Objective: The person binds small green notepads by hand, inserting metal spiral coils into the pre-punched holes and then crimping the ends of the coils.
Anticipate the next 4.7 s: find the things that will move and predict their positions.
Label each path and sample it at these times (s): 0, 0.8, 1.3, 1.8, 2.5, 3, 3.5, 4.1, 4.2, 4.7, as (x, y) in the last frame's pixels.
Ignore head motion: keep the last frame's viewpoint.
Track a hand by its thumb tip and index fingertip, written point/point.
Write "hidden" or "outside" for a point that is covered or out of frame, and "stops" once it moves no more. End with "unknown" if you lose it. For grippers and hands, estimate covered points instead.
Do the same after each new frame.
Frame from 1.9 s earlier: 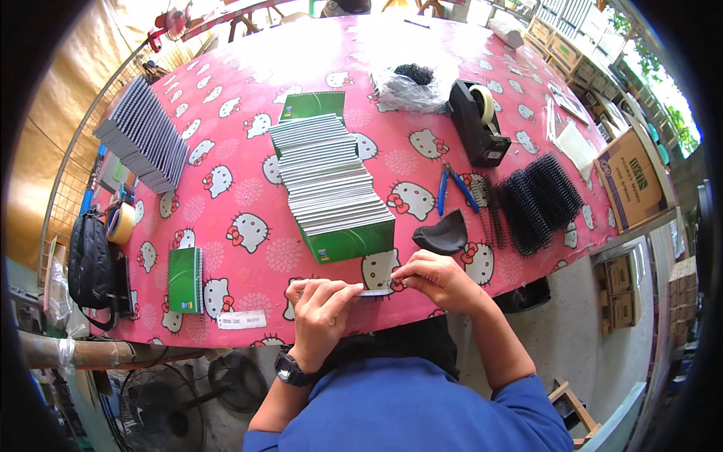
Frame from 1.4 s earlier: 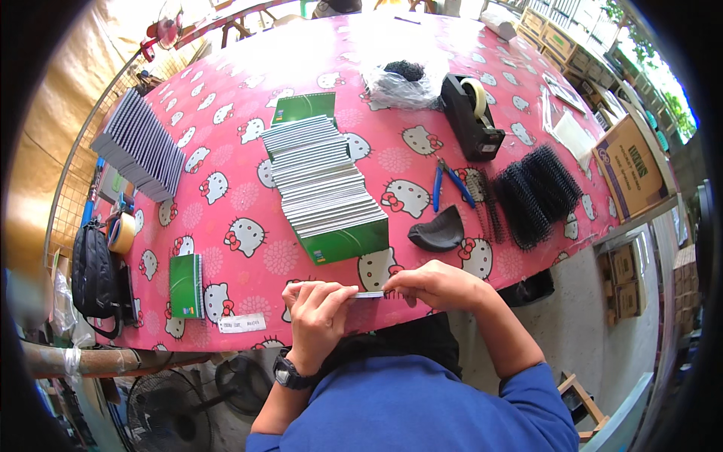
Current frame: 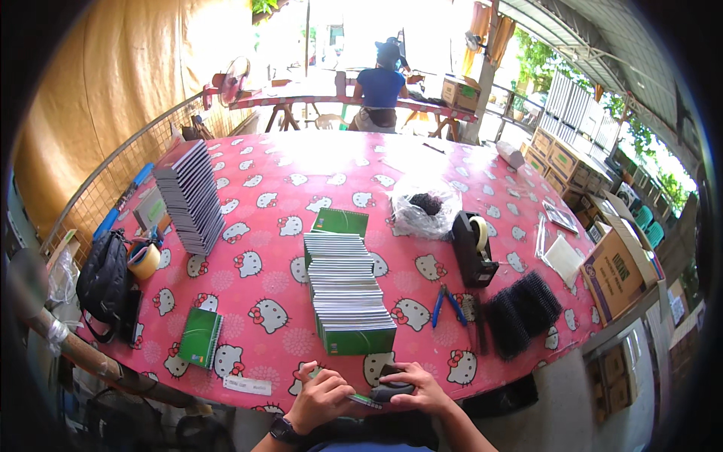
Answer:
small green notepad: (352, 397) (339, 395) (335, 394) (344, 405) (361, 388) (348, 394) (345, 396) (248, 355) (200, 345) (210, 320)
curved black rubber pad: (391, 388) (380, 399) (359, 400) (359, 387) (432, 358) stops
black spiral coil: (373, 403) hidden hidden (351, 407) (362, 379) (344, 377) (348, 385) (248, 338) (199, 331) hidden
left hand: (354, 397)/(351, 395) (344, 397)/(325, 366) (338, 400)/(328, 381) (339, 400)/(327, 384) (349, 380)/(360, 373) (340, 384)/(339, 376) (340, 385)/(338, 384) (205, 346)/(209, 338) (162, 327)/(166, 322) (234, 320)/(206, 298)
right hand: (390, 403)/(382, 378) (376, 412)/(365, 388) (360, 409)/(352, 388) (352, 397)/(351, 375) (361, 395)/(361, 370) (347, 389)/(345, 375) (341, 387)/(349, 376) (374, 368)/(388, 331) (389, 367)/(394, 343) (370, 332)/(368, 319)

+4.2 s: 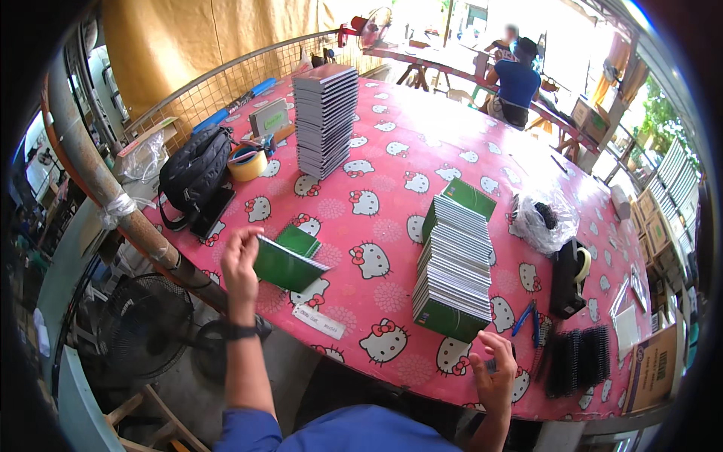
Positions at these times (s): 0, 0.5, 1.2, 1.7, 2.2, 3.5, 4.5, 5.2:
small green notepad: (287, 266) (299, 243) (292, 242) (286, 256) stops
small green notepad: (451, 322) (440, 315) (422, 347) (432, 351) (431, 351) (431, 350) (418, 347) (417, 360)
curved black rubber pad: (513, 364) (513, 364) (513, 364) (513, 364) (513, 364) (513, 364) (495, 365) (474, 373)
black spiral coil: (294, 251) hidden hidden (302, 264) stops
black spiral coil: hidden hidden hidden hidden (535, 354) (466, 362) (466, 381) (448, 393)
left hand: (253, 234)/(260, 230) (325, 252)/(302, 221) (310, 261)/(277, 217) (423, 357)/(442, 345) (424, 353)/(443, 351) (436, 356)/(440, 349) (443, 375)/(444, 364) (419, 372)/(423, 366)
right hand: (468, 357)/(482, 335) (457, 315)/(463, 303) (441, 354)/(446, 341) (447, 357)/(457, 340) (535, 351)/(542, 349) (463, 368)/(465, 353) (476, 367)/(496, 338) (467, 395)/(458, 373)

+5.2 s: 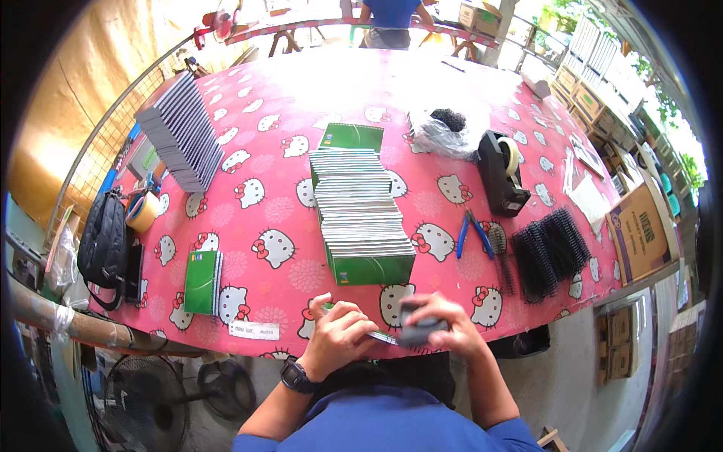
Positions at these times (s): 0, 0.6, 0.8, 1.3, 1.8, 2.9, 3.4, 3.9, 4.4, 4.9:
small green notepad: (364, 328) (356, 325) (357, 325) (365, 324) (367, 327) (368, 324) (363, 324) (364, 330) (367, 325) (359, 289)
curved black rubber pad: (419, 325) (419, 314) (427, 305) (423, 321) (416, 308) (444, 292) (444, 292) (444, 296) (420, 336) (419, 291)
black spiral coil: (412, 347) (417, 348) (416, 354) (410, 345) (407, 344) (414, 330) (414, 332) (423, 346) (393, 338) (381, 289)
left hand: (374, 337)/(372, 331) (382, 343)/(385, 335) (387, 349)/(389, 340) (379, 333)/(376, 326) (374, 335)/(375, 329) (382, 333)/(389, 326) (389, 334)/(393, 325) (399, 347)/(397, 335) (375, 332)/(372, 325) (359, 292)/(358, 287)
right hand: (427, 347)/(411, 325) (435, 336)/(415, 307) (423, 328)/(427, 296) (455, 336)/(412, 321) (415, 333)/(419, 300) (417, 331)/(417, 322) (416, 334)/(413, 326) (440, 312)/(452, 276) (431, 346)/(410, 319) (434, 305)/(408, 284)

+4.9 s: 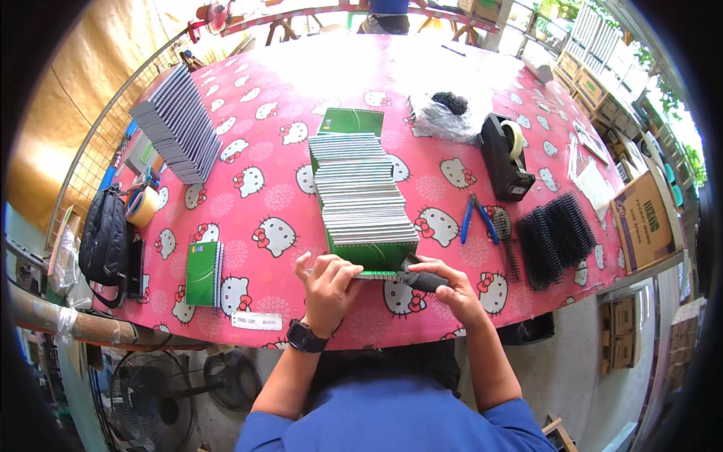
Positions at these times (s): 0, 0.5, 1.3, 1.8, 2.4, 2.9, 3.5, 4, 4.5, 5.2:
small green notepad: (361, 277) (368, 320) (367, 318) (379, 315) (393, 309) (372, 319) (372, 335) (288, 290) (203, 268) (199, 274)
curved black rubber pad: (423, 278) (409, 340) (388, 305) (395, 299) (456, 271) stops
black spiral coil: (384, 277) (380, 331) (403, 327) (409, 323) (397, 298) (374, 316) (370, 317) (287, 271) (220, 267) hidden
left hand: (362, 280)/(361, 275) (376, 329)/(380, 319) (362, 320)/(357, 306) (368, 314)/(359, 298) (374, 305)/(363, 291) (376, 322)/(364, 312) (370, 320)/(365, 313) (243, 297)/(238, 283) (195, 288)/(182, 293) (212, 283)/(183, 275)
right hand: (438, 292)/(412, 271) (421, 348)/(405, 322) (399, 332)/(386, 305) (399, 316)/(385, 298) (453, 285)/(466, 258) (367, 325)/(368, 306) (368, 320)/(376, 308) (351, 322)/(368, 259) outside (393, 271)/(384, 256)

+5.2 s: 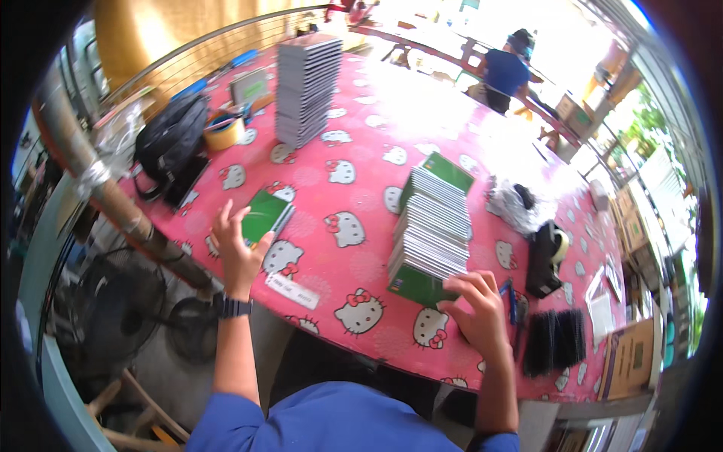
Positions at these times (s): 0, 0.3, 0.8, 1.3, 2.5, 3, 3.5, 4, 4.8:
small green notepad: (420, 287) (427, 282) (380, 305) (390, 307) (398, 308) (398, 313) (395, 315) (391, 308) (392, 316)
curved black rubber pad: (485, 329) (485, 329) (485, 329) (485, 329) (485, 329) (485, 329) (485, 329) (467, 326) (429, 334)
black spiral coil: hidden hidden hidden (519, 318) (453, 331) (444, 337) (433, 342) (438, 346) hidden
left hand: (270, 233)/(247, 210) (375, 285)/(368, 260) (382, 315)/(376, 280) (394, 314)/(414, 311) (411, 318)/(419, 313) (411, 323)/(417, 318) (420, 339)/(427, 329) (415, 338)/(420, 332) (401, 327)/(408, 319)
right hand: (447, 304)/(449, 288) (442, 287)/(448, 278) (419, 306)/(420, 298) (494, 309)/(494, 307) (448, 333)/(448, 324) (439, 339)/(437, 327) (433, 341)/(439, 310) (451, 335)/(483, 314) (422, 337)/(415, 322)

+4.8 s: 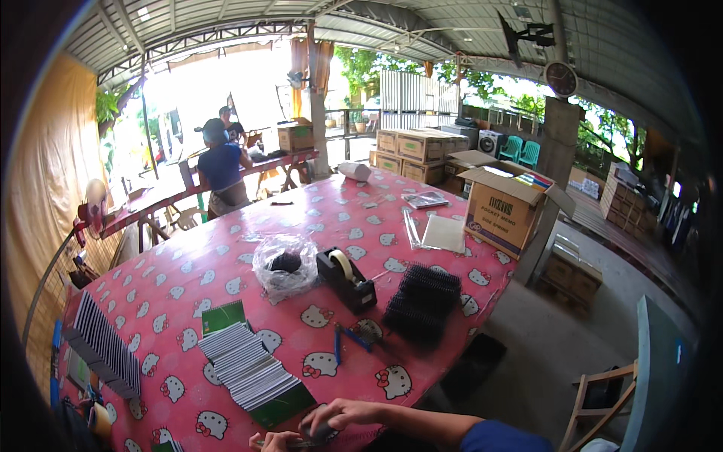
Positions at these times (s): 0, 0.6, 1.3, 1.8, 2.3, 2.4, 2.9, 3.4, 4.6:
small green notepad: (294, 444) hidden hidden hidden hidden hidden (302, 441) (303, 444) outside
curved black rubber pad: (320, 431) (313, 429) (305, 425) (306, 432) (301, 431) (299, 434) (355, 372) (355, 371) hidden
black spiral coil: hidden hidden hidden hidden hidden hidden (307, 434) (301, 433) outside
left hand: (306, 444)/(299, 437) (299, 449)/(292, 434) (273, 439)/(262, 425) (281, 438)/(278, 426) (282, 438)/(281, 428) (283, 439)/(281, 429) (281, 444)/(274, 433) (294, 439)/(288, 434) (154, 438)/(152, 438)
right hand: (323, 434)/(313, 428) (311, 445)/(302, 439) (296, 430)/(288, 428) (305, 428)/(296, 425) (297, 430)/(291, 426) (297, 427)/(289, 427) (353, 380)/(357, 359) (293, 442)/(288, 427) (318, 422)/(309, 414)

